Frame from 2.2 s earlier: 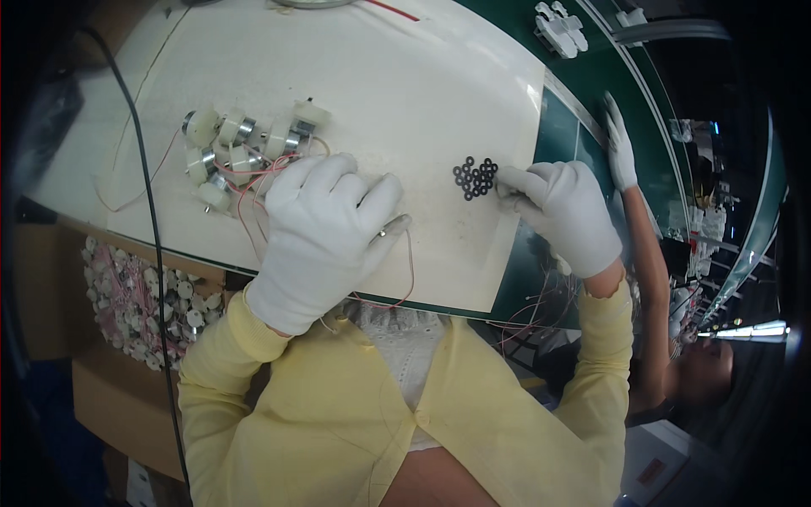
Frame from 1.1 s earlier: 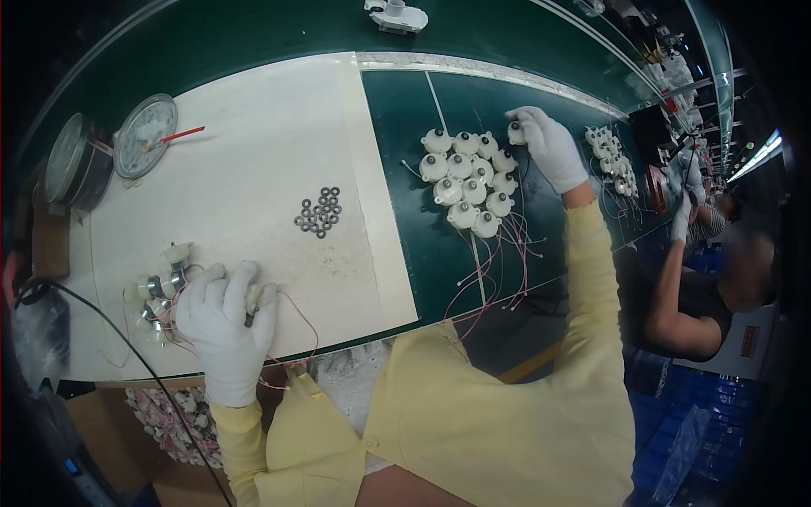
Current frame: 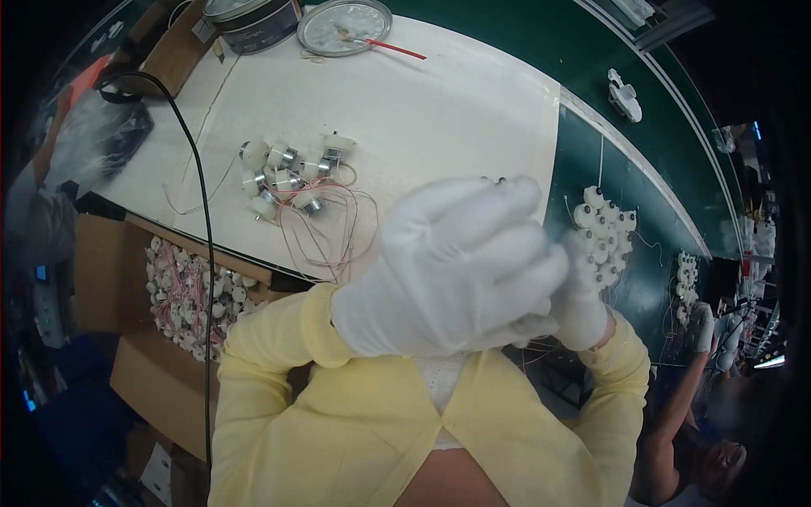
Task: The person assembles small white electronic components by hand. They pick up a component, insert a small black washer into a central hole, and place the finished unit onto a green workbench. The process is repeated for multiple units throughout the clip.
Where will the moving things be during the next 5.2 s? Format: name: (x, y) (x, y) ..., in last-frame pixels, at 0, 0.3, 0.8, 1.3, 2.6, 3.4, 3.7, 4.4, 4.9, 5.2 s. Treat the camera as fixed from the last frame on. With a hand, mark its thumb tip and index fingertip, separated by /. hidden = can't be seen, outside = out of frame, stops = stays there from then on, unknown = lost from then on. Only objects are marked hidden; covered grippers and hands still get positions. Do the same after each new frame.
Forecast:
white geared motor with wires: (486, 253) (557, 269) (538, 192) (529, 191) (661, 263) (633, 239) stops
white geared motor with wires: hidden hidden hidden hidden (412, 225) (420, 244) (462, 263) (549, 303) (532, 249) (526, 239)
left hand: (520, 273)/(537, 249) (349, 133)/(337, 123) (422, 239)/(430, 215) (441, 240)/(441, 198) (414, 231)/(427, 184) (421, 252)/(443, 209) (553, 335)/(562, 296) (386, 191)/(387, 164) (408, 209)/(405, 182) (422, 217)/(420, 185)
right hand: (584, 223)/(495, 247) (552, 219)/(525, 256) (536, 195)/(535, 181) (528, 189)/(527, 178) (676, 252)/(657, 244) (666, 243)/(672, 228) (629, 287)/(550, 239) (572, 295)/(529, 262) (525, 231)/(541, 215) (513, 246)/(528, 215)

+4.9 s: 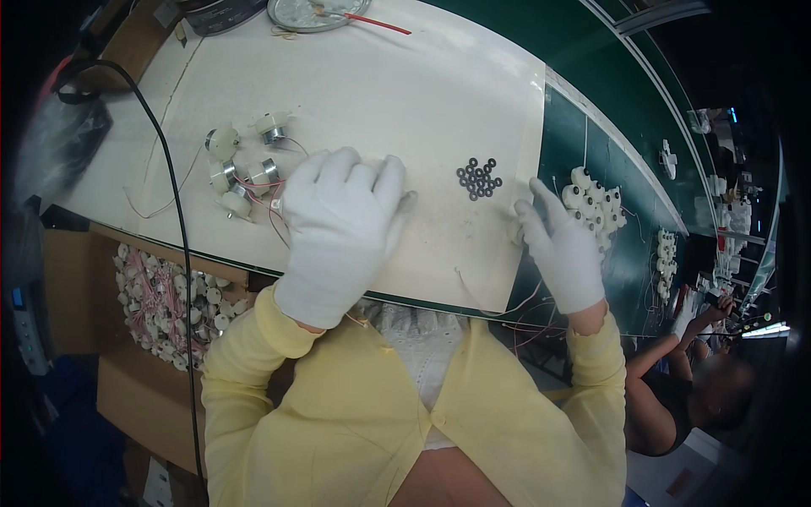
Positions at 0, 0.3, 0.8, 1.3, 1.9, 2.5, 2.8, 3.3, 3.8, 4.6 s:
white geared motor with wires: (521, 231) (516, 221) (523, 199) (516, 181) (512, 226) (618, 287) (625, 270) (614, 241) (606, 240) hidden
left hand: (395, 195)/(393, 168) (411, 203)/(410, 170) (414, 209)/(411, 171) (414, 209)/(407, 174) (415, 204)/(412, 171) (400, 199)/(406, 170) (388, 195)/(402, 164) (381, 198)/(397, 163) (382, 197)/(400, 164) (527, 256)/(548, 224)
right hand: (515, 213)/(528, 195) (503, 229)/(516, 196) (530, 195)/(521, 177) (518, 163)/(516, 165) (503, 225)/(512, 217) (647, 282)/(600, 252) (641, 256)/(619, 243) (618, 229)/(620, 224) (613, 239)/(614, 229) (590, 259)/(539, 225)

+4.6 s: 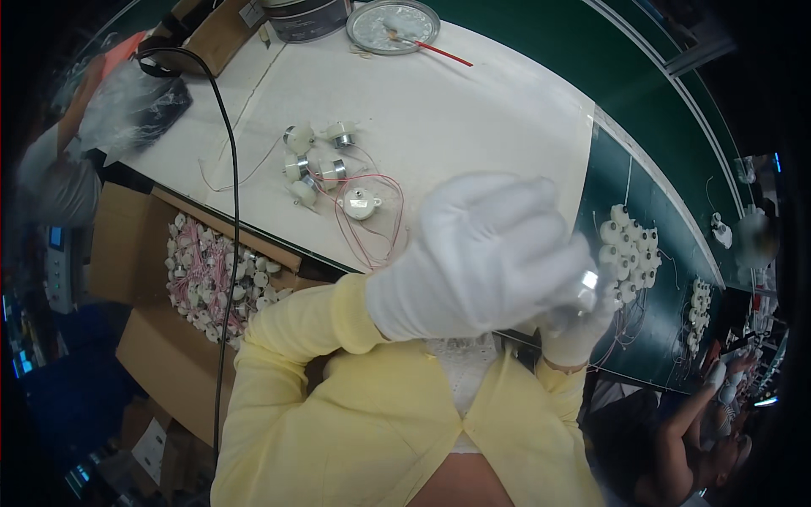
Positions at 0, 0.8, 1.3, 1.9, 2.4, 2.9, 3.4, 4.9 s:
white geared motor with wires: (583, 289) (576, 317) (551, 284) (541, 264) (558, 237) (550, 232) (550, 251) (523, 285)
white geared motor with wires: (360, 203) (360, 203) (375, 215) (392, 230) (393, 231) (390, 235) (388, 233) hidden
left hand: (554, 273)/(574, 244) (377, 115)/(373, 85) (380, 212)/(383, 197) (398, 230)/(405, 191) (403, 229)/(407, 194) (404, 230)/(408, 195) (399, 228)/(406, 194) (411, 213)/(412, 208)
right hand: (617, 290)/(572, 252) (576, 297)/(566, 279) (542, 287)/(555, 268) (538, 264)/(541, 245) (564, 233)/(558, 218) (550, 238)/(551, 213) (548, 261)/(550, 237) (524, 288)/(527, 269)

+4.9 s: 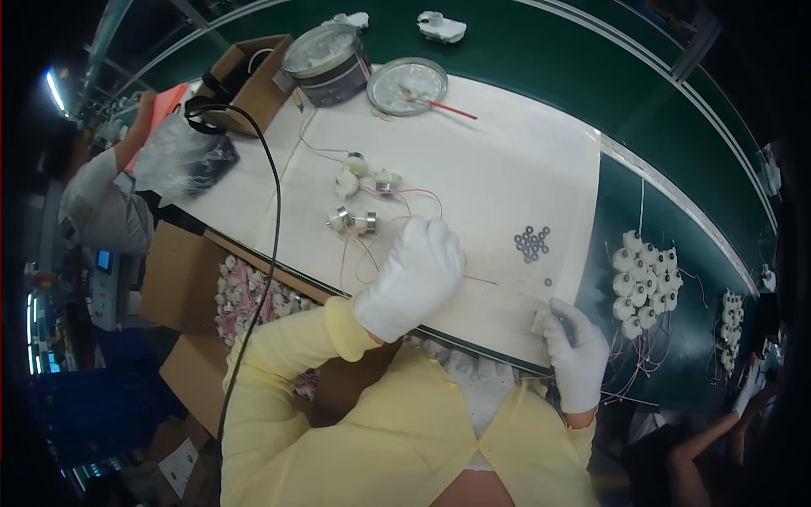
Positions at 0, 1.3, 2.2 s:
white geared motor with wires: (542, 321) (539, 316) (564, 300)
left hand: (435, 260)/(434, 256) (376, 115)/(361, 112) (480, 367)/(496, 359)
right hand: (543, 323)/(546, 305) (541, 320)/(545, 300) (571, 300)/(569, 277)

